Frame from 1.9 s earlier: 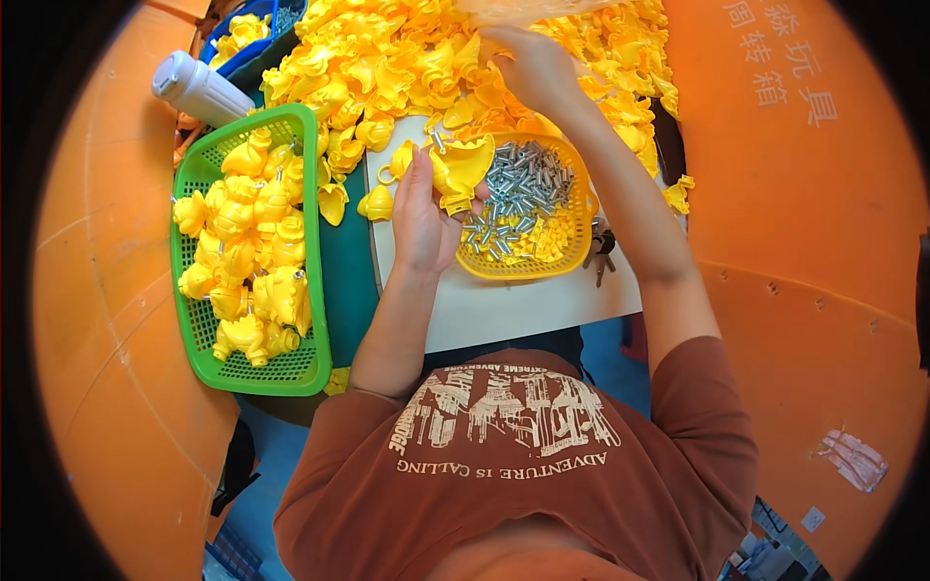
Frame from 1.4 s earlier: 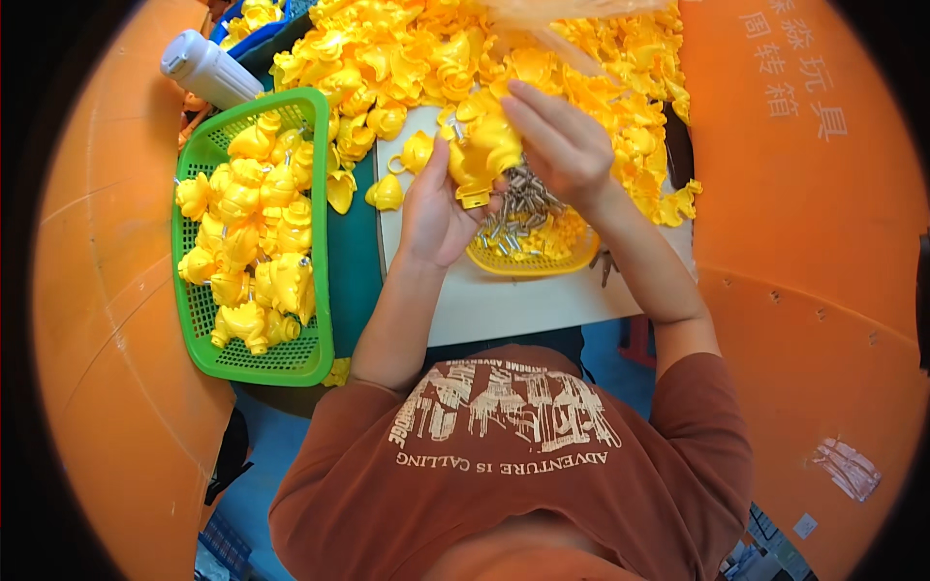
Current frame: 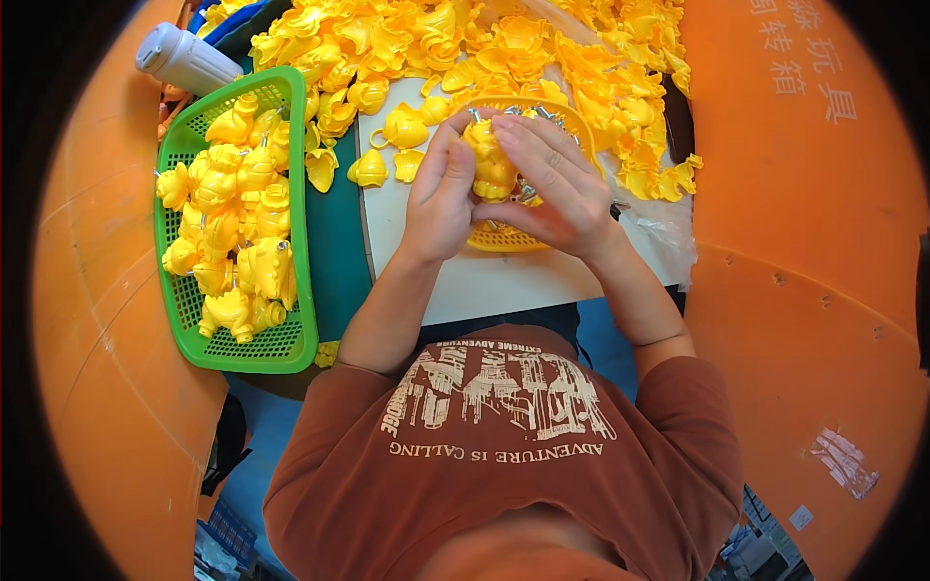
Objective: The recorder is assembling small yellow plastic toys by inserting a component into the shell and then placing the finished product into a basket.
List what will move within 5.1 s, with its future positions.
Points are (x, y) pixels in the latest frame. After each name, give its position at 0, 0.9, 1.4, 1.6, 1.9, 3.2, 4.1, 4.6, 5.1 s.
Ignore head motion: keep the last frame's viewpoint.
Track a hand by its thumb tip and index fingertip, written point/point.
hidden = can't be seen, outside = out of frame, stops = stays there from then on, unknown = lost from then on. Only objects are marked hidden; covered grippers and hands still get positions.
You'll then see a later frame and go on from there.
yellow plastic toy shell: (490, 160) (486, 147) (503, 160) (503, 159) (501, 156) (487, 146) (506, 144) (518, 139) (518, 142)
left hand: (453, 135)/(483, 110) (500, 162)/(486, 111) (513, 193)/(497, 118) (504, 184)/(493, 112) (504, 180)/(487, 111) (480, 158)/(476, 105) (487, 125)/(497, 103) (491, 109)/(491, 112) (491, 119)/(487, 120)
right hand: (487, 206)/(501, 132) (494, 202)/(509, 125) (545, 132)/(528, 122) (544, 133)/(530, 124) (538, 127)/(525, 117) (497, 184)/(502, 110) (531, 107)/(511, 100) (537, 115)/(519, 90) (531, 144)/(526, 95)

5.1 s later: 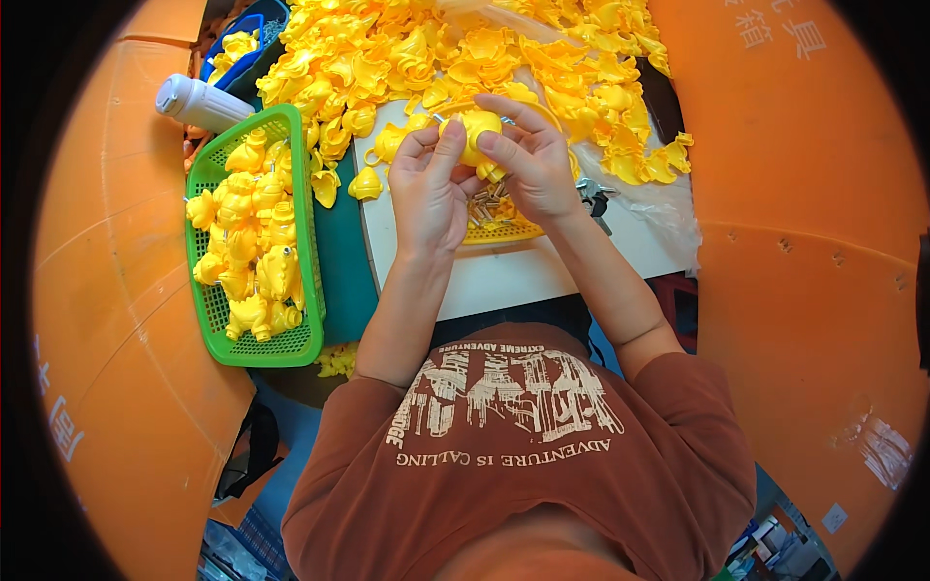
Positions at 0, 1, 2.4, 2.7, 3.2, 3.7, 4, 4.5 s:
yellow plastic toy shell: hidden hidden (471, 178) (469, 179) (463, 186) (406, 187) (417, 185) (448, 164)
left hand: (446, 124)/(449, 126) (457, 131)/(475, 116) (473, 172)/(476, 163) (474, 172)/(477, 163) (465, 181)/(469, 171) (399, 183)/(405, 174) (406, 182)/(412, 172) (441, 164)/(442, 153)
right hand: (485, 140)/(479, 98) (559, 137)/(562, 114) (493, 164)/(495, 156) (493, 170)/(495, 161) (485, 180)/(485, 169) (463, 153)/(463, 142) (464, 169)/(461, 159) (483, 126)/(482, 117)

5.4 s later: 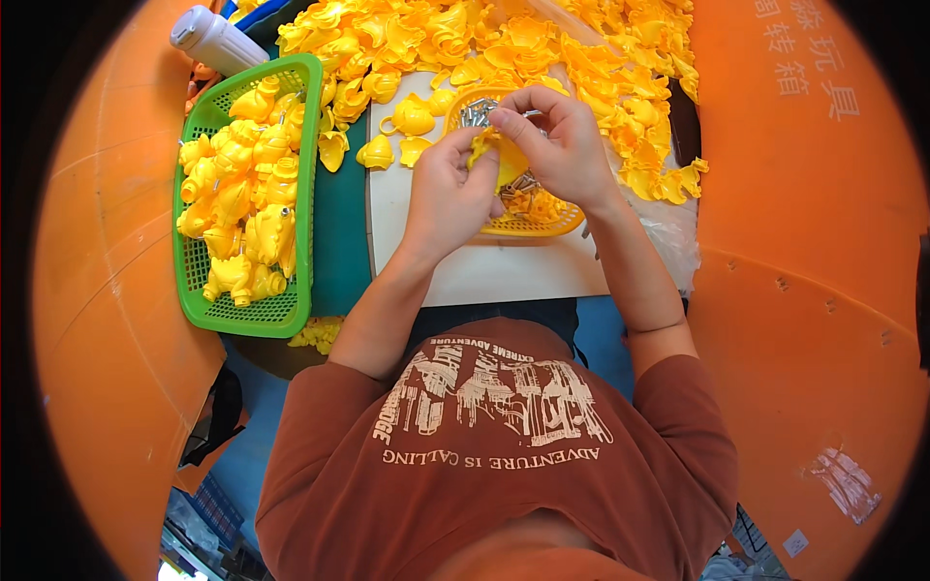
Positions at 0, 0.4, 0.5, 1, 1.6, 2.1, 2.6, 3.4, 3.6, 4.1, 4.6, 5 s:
yellow plastic toy shell: (498, 155) (436, 157) (397, 153) (382, 141) (459, 141) (479, 143) (478, 143) (428, 139) (429, 147) (420, 150) (439, 130) (445, 129)
round yellow toy part with ring: (413, 116) (413, 116) (413, 116) (444, 126) (501, 148) (472, 143) (469, 144) (409, 151) (412, 158) (404, 161) (420, 139) (424, 135)
small metal pin: (485, 128) (416, 130) (369, 136) (353, 132) (424, 124) (463, 116) (458, 116) (397, 125) (402, 131) (392, 135) (409, 115) (417, 106)
left hand: (494, 150)/(498, 140) (435, 157)/(440, 143) (396, 155)/(396, 140) (387, 134)/(383, 128) (451, 127)/(466, 115) (430, 122)/(480, 105) (433, 123)/(483, 99) (379, 134)/(434, 116) (383, 140)/(430, 123) (375, 144)/(419, 127) (390, 124)/(439, 105) (398, 116)/(443, 102)
right hand: (493, 119)/(496, 116) (429, 98)/(431, 91) (414, 116)/(438, 99) (411, 108)/(430, 102) (512, 170)/(503, 141) (492, 154)/(484, 146) (484, 151)/(480, 135) (401, 45)/(410, 26) (347, 60)/(309, 27) (408, 28)/(398, 1) (482, 48)/(489, 23) (494, 56)/(505, 39)

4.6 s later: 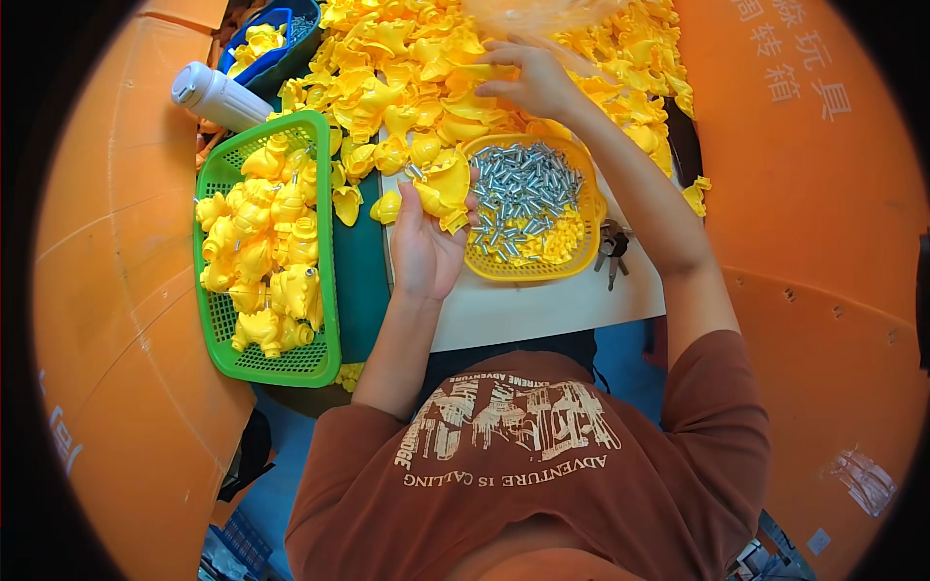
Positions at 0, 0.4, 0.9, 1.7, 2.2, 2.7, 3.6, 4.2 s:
yellow plastic toy shell: (446, 184) (452, 183) (488, 187) (510, 227) (534, 242) (522, 236) (234, 208) hidden
small metal pin: (416, 171) (422, 163) (456, 157) (498, 201) (510, 225) (504, 211) hidden hidden
left hand: (399, 183)/(444, 159) (405, 174)/(447, 156) (433, 171)/(479, 151) (519, 249)/(514, 190) (540, 273)/(524, 201) (522, 248)/(512, 192) (209, 235)/(239, 187) (447, 166)/(454, 153)
right hand: (477, 93)/(482, 66) (490, 102)/(499, 82) (520, 164)/(514, 153) (521, 282)/(533, 222) (575, 219)/(548, 202) (554, 210)/(540, 189) (585, 137)/(594, 127) (578, 129)/(584, 120)

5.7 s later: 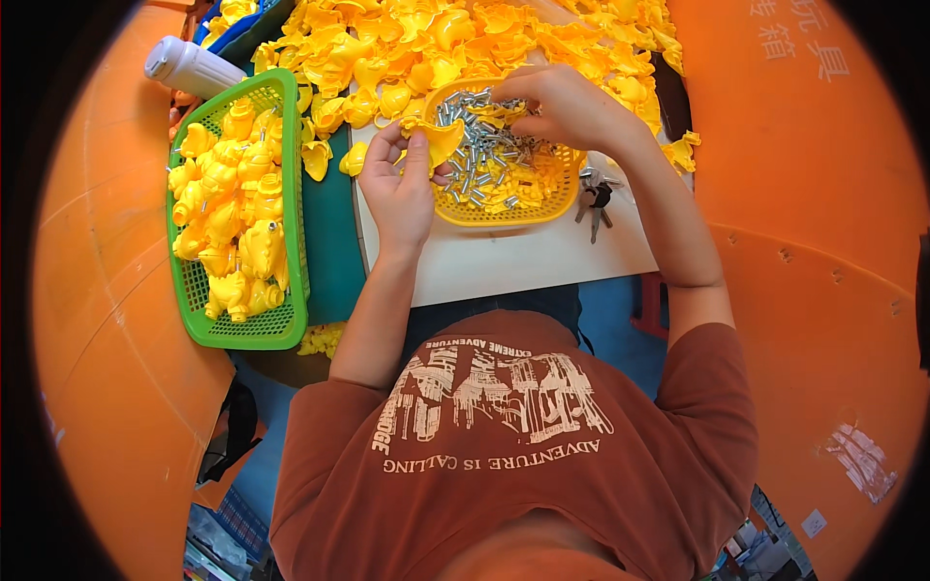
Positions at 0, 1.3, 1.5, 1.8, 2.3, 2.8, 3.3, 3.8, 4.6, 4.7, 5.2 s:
yellow plastic toy shell: (434, 139) (420, 147) (430, 145) (451, 141) (448, 142) (446, 142) (453, 144) (444, 146) (440, 143) (442, 142) (447, 142)
small metal pin: hidden hidden hidden (469, 118) (468, 121) (465, 130) (464, 126) (417, 121) stops
left hand: (421, 133)/(417, 124) (422, 145)/(406, 129) (430, 145)/(414, 126) (461, 140)/(452, 115) (455, 146)/(446, 118) (450, 145)/(443, 114) (455, 148)/(450, 120) (451, 148)/(443, 129) (451, 143)/(438, 126) (451, 143)/(438, 125) (454, 138)/(446, 121)
right hand: (517, 119)/(499, 100) (496, 159)/(490, 149) (491, 154)/(486, 145) (489, 119)/(481, 105) (484, 134)/(480, 118) (478, 138)/(477, 125) (475, 132)/(473, 123) (486, 83)/(485, 69) (495, 126)/(485, 116) (497, 129)/(484, 117) (497, 124)/(495, 113)

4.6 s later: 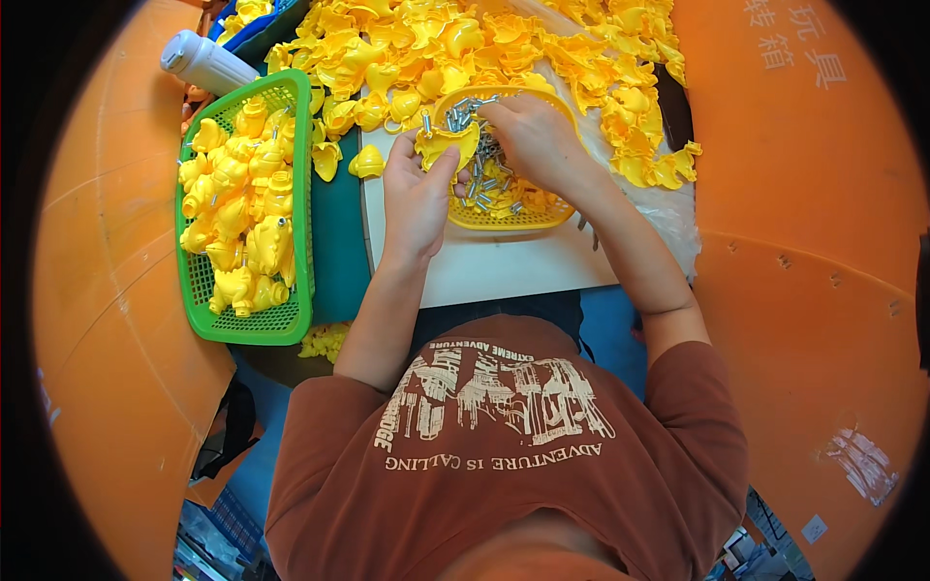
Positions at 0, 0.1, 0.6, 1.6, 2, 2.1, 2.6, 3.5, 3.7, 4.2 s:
yellow plastic toy shell: (448, 147) (450, 146) (455, 146) (457, 159) (418, 170) (386, 168) (378, 175) (443, 141) (450, 136) (458, 129)
round yellow toy part with ring: hidden hidden hidden hidden (412, 120) (412, 120) (431, 128) (473, 149) (483, 138) (449, 143)
small metal pin: (427, 125) (428, 124) (433, 122) (446, 129) (395, 149) (358, 157) (352, 166) (418, 130) (426, 116) (428, 116)
left hand: (459, 147)/(446, 130) (459, 147)/(446, 130) (461, 142)/(454, 126) (463, 156)/(458, 137) (426, 171)/(417, 153) (395, 170)/(384, 155) (380, 172)/(377, 157) (460, 138)/(462, 116) (411, 119)/(452, 100) (400, 126)/(456, 99)
right hand: (501, 132)/(492, 123) (504, 136)/(491, 124) (503, 130)/(502, 119) (483, 153)/(471, 137) (440, 141)/(431, 122) (419, 118)/(413, 96) (407, 113)/(404, 103) (496, 150)/(488, 122) (499, 146)/(492, 127) (467, 164)/(458, 130)

